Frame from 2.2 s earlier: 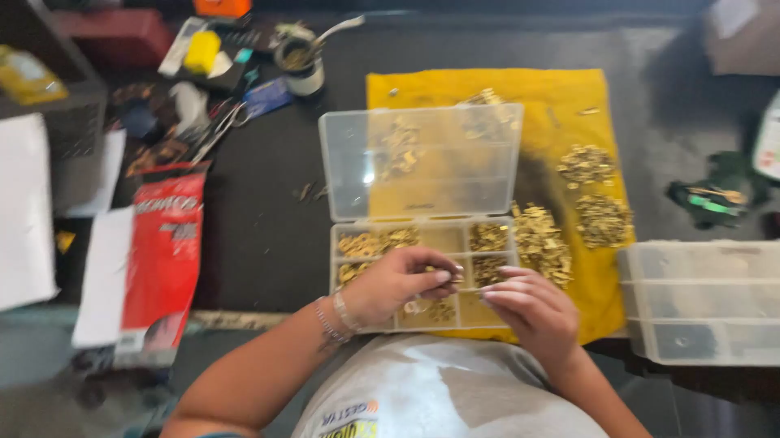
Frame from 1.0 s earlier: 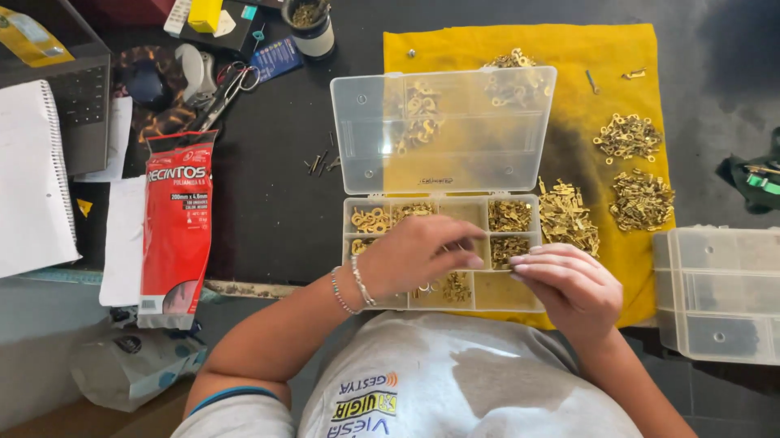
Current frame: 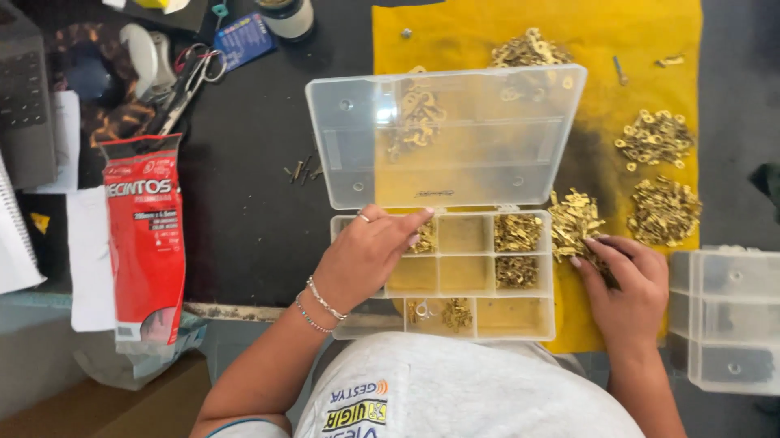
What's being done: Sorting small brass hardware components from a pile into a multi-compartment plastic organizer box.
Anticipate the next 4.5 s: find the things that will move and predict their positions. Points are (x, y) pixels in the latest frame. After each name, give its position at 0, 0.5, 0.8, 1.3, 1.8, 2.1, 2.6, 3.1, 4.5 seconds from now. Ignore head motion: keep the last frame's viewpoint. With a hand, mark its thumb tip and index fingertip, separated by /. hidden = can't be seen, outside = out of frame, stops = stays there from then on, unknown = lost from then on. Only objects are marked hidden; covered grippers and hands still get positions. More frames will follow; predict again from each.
bunch of small brass terminals: hidden (611, 259) (606, 255) (587, 277) (593, 280) (541, 271) (412, 241) (417, 234) hidden
left hand: (411, 238)/(429, 211) (420, 253)/(435, 229) (501, 328)/(517, 286) (580, 281)/(586, 273) (455, 232)/(460, 224) (418, 239)/(428, 223) (384, 221)/(395, 207) (386, 222)/(393, 208) (388, 236)/(404, 229)
right hand: (579, 255)/(590, 241) (614, 260)/(613, 254) (610, 259)/(614, 250) (587, 284)/(599, 276) (589, 284)/(598, 276) (535, 273)/(542, 264) (417, 246)/(412, 235) (428, 241)/(415, 226) (584, 259)/(586, 250)

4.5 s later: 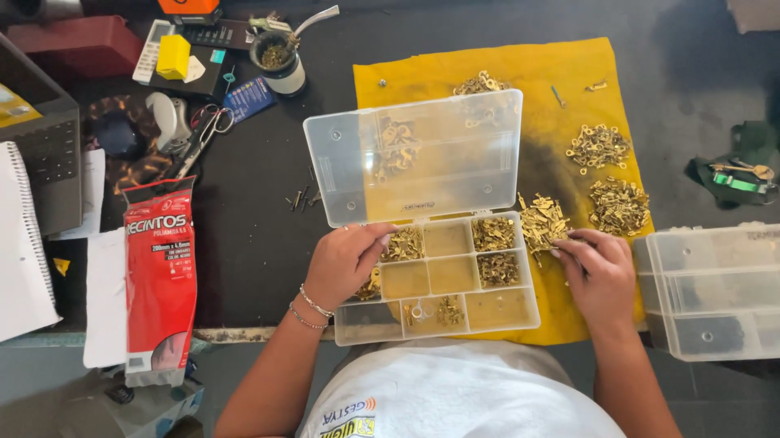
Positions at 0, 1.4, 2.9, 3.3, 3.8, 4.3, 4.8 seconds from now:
bunch of small brass terminals: (553, 246) (497, 269) (520, 264) (498, 292) (494, 290) (510, 276) (472, 315)
left hand: (381, 239)/(394, 232) (490, 267)/(488, 262) (407, 244)/(406, 212) (494, 299)/(491, 290) (470, 287)/(479, 286) (407, 255)/(412, 238) (471, 313)/(472, 312)
right hand: (557, 248)/(557, 240) (507, 267)/(505, 263) (525, 272)/(527, 264) (499, 291)/(501, 283) (499, 303)/(502, 288) (506, 284)/(513, 273) (480, 327)/(480, 326)

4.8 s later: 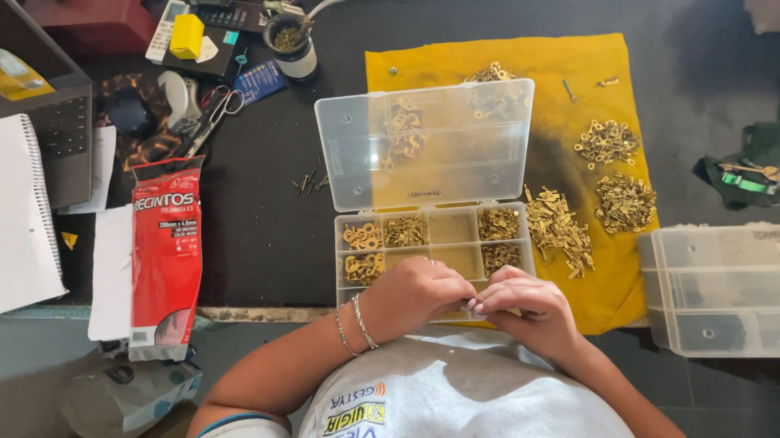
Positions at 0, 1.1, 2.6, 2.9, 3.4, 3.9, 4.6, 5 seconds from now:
bunch of small brass terminals: (470, 304) (405, 234) hidden hidden hidden hidden hidden hidden
bunch of small brass terminals: hidden hidden (539, 254) (569, 251) (526, 262) (488, 281) (414, 228) hidden
left hand: (470, 302)/(471, 301) (390, 239)/(398, 233) (500, 263)/(517, 255) (404, 222)/(419, 212) (429, 240)/(439, 221) (482, 281)/(487, 271) (413, 255)/(418, 231) (408, 252)/(412, 235)
right hand: (477, 316)/(478, 314) (559, 230)/(557, 216) (548, 259)/(552, 258) (576, 253)/(575, 247) (537, 270)/(539, 265) (490, 288)/(492, 284) (568, 267)/(586, 244) (584, 257)/(583, 249)

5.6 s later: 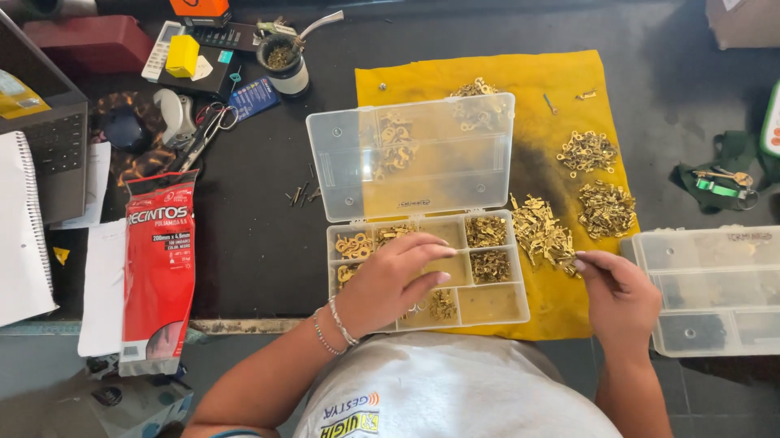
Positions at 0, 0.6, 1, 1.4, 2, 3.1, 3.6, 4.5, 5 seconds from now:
bunch of small brass terminals: (573, 262) (483, 297) (482, 295) (512, 294) (507, 294) (471, 309) (404, 240) hidden hidden
left hand: (444, 275)/(454, 253) (481, 297)/(504, 281) (480, 303)/(497, 287) (393, 252)/(405, 228) (383, 237)/(403, 217) (463, 307)/(463, 300) (398, 243)/(399, 234) (406, 251)/(416, 245) (444, 269)/(453, 260)
right hand: (582, 263)/(582, 256) (498, 299)/(485, 293) (494, 300)/(493, 297) (513, 293)/(517, 289) (509, 293)/(512, 290) (473, 309)/(480, 310) (572, 282)/(590, 259) (587, 275)/(587, 266) (576, 271)/(574, 260)

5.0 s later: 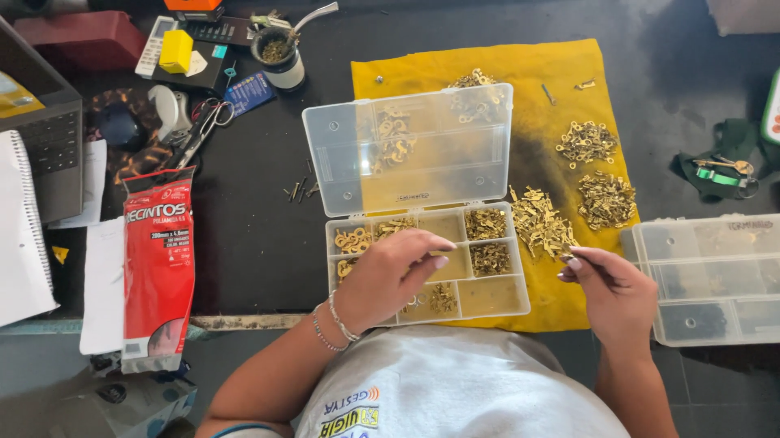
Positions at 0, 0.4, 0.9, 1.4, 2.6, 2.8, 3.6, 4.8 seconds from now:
bunch of small brass terminals: (565, 254) (479, 270) (465, 266) (403, 235) hidden hidden hidden hidden
bunch of small brass terminals: hidden hidden hidden hidden (569, 250) (571, 251) (556, 251) (471, 293)
left hand: (442, 260)/(452, 251) (485, 298)/(490, 247) (457, 262)/(465, 257) (405, 231)/(408, 221) (405, 249)/(407, 229) (407, 250)/(410, 229) (410, 239)/(401, 237) (467, 291)/(461, 289)
right hand: (576, 261)/(574, 249) (492, 272)/(491, 263) (471, 278)/(473, 263) (552, 255)/(555, 245) (576, 254)/(575, 248) (581, 252)/(579, 247) (555, 259)/(561, 244) (482, 292)/(478, 289)

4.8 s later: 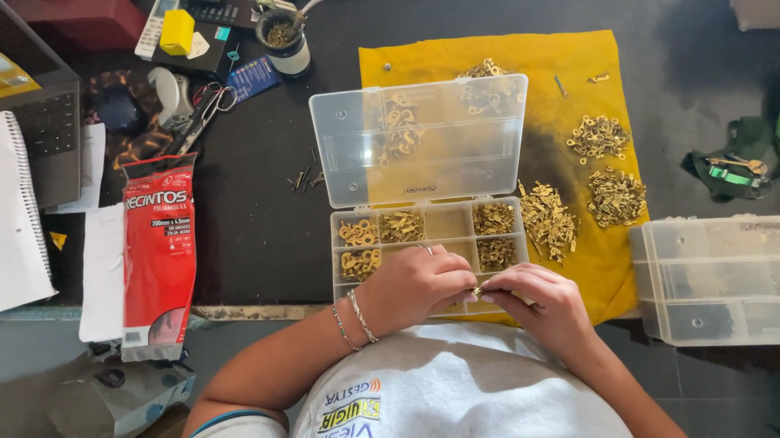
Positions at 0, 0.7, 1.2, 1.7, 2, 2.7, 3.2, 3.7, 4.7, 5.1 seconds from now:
bunch of small brass terminals: (477, 292) (484, 296) (486, 293) (478, 292) (466, 304) (398, 228) hidden hidden hidden hidden
pinch of thin brass terminals: hidden hidden hidden hidden hidden hidden hidden (405, 227) (454, 220) (443, 223)
left hand: (473, 290)/(467, 287) (408, 234)/(397, 234) (415, 261)/(410, 221) (455, 309)/(458, 272) (464, 312)/(461, 302) (395, 237)/(393, 226) (374, 232)/(389, 237) (373, 234)/(391, 238) (453, 220)/(456, 214) (424, 216)/(434, 206)
right hand: (488, 291)/(484, 288) (487, 306)/(486, 295) (497, 300)/(491, 293) (486, 302)/(482, 291) (471, 313)/(474, 301) (537, 266)/(548, 245) (537, 266)/(549, 247) (539, 266)/(550, 248) (538, 263)/(548, 247) (536, 261)/(566, 233)

